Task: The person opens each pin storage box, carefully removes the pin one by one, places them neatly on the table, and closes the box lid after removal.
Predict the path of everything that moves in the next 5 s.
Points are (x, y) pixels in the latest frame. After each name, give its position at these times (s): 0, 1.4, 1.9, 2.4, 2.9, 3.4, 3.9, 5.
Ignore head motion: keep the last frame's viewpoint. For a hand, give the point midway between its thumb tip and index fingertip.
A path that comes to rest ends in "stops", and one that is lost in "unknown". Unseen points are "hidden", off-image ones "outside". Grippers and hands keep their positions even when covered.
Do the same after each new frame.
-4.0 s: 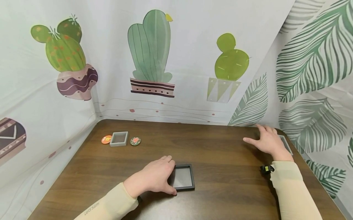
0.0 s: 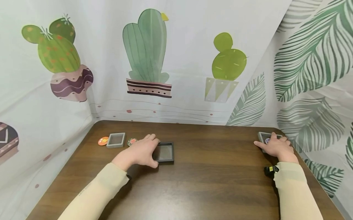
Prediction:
black square pin box: (164, 153) (149, 140) stops
large gray square pin box: (271, 142) (271, 142) (270, 142) (270, 142) (267, 141) (246, 138) (222, 142) (194, 166)
round purple pin: (269, 141) (269, 141) (268, 142) (268, 141) (265, 141) (245, 137) (222, 140) (195, 165)
left hand: (154, 152) (140, 140) stops
right hand: (261, 136) (261, 137) (260, 136) (262, 137) (259, 137) (239, 134) (215, 137) (186, 160)

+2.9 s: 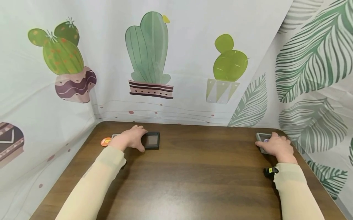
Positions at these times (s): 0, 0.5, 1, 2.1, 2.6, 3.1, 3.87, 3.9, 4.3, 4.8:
large gray square pin box: (269, 142) (248, 139) (223, 143) (195, 167) (190, 174) (188, 180) (188, 181) (188, 181) (189, 185) (190, 186)
round purple pin: (267, 142) (247, 138) (223, 141) (197, 166) (191, 175) (189, 181) (189, 183) stops
right hand: (261, 138) (241, 134) (217, 137) (187, 161) (181, 171) (179, 177) (179, 181) (179, 181) (179, 182) (185, 184)

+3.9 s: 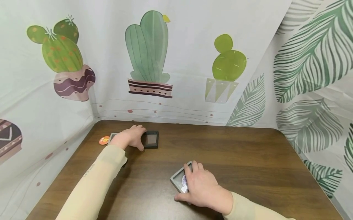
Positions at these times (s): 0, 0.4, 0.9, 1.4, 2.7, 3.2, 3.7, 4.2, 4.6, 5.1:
round purple pin: (188, 182) (189, 183) (190, 183) (190, 183) (185, 179) (183, 179) stops
left hand: (141, 139) (141, 139) (141, 137) (144, 135) (170, 176) (171, 179) (169, 180) stops
right hand: (177, 180) (178, 181) (184, 183) (187, 182) (183, 178) stops

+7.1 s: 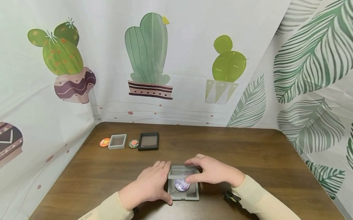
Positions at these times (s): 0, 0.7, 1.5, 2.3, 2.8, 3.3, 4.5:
left hand: (168, 181) (168, 179) (168, 175) (172, 178) (172, 178) (172, 178) (170, 190)
right hand: (182, 170) (183, 168) (184, 166) (184, 161) (185, 160) (187, 157) (187, 155)

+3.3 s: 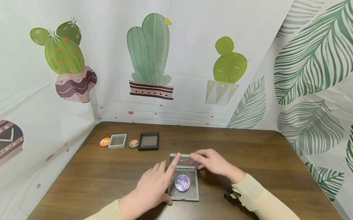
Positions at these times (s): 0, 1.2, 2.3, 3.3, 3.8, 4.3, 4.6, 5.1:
left hand: (172, 178) (170, 191) (172, 192) (174, 189) (173, 188) (173, 188) (173, 188) (176, 186)
right hand: (187, 157) (187, 155) (187, 152) (188, 157) (190, 172) (191, 175) stops

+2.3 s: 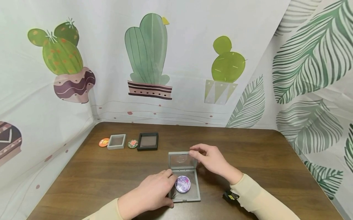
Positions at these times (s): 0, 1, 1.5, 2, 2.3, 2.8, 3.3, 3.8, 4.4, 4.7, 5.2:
left hand: (171, 192) (173, 189) (172, 188) (172, 188) (172, 188) (175, 186) (178, 185) stops
right hand: (186, 151) (187, 157) (189, 172) (190, 175) stops

